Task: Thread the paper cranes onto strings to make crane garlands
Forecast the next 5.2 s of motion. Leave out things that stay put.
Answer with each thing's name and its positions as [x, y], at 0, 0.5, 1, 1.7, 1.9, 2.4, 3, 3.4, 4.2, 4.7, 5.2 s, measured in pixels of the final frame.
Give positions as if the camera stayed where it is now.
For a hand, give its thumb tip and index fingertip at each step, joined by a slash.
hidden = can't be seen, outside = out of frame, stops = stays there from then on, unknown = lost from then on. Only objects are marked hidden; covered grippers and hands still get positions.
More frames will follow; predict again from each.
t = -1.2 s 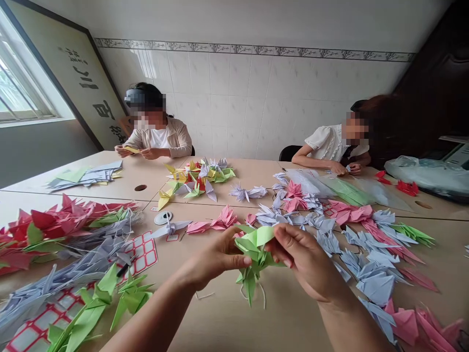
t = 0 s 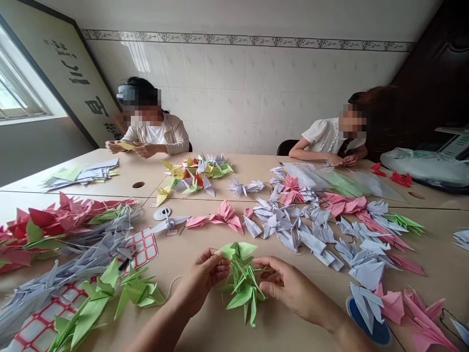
green paper cranes on a string: [243, 277] [242, 271] [248, 271] [247, 270] [246, 270] [247, 269] [246, 270] [245, 269] [247, 268] [243, 261] [245, 267]
left hand: [225, 251]/[221, 258] [224, 250]/[220, 258] [244, 276]/[231, 245] [238, 264]/[232, 251] [234, 260]/[230, 251] [232, 258]/[228, 247] [231, 259]/[226, 247] [230, 257]/[228, 248] [240, 272]/[237, 259] [237, 262]/[233, 269] [237, 260]/[233, 272]
right hand: [261, 282]/[253, 263] [262, 265]/[258, 266] [260, 263]/[257, 263] [261, 260]/[259, 260] [265, 258]/[263, 264] [266, 256]/[268, 264] [266, 256]/[267, 263] [266, 256]/[264, 261] [258, 277]/[253, 270] [257, 276]/[262, 285] [261, 261]/[265, 275]

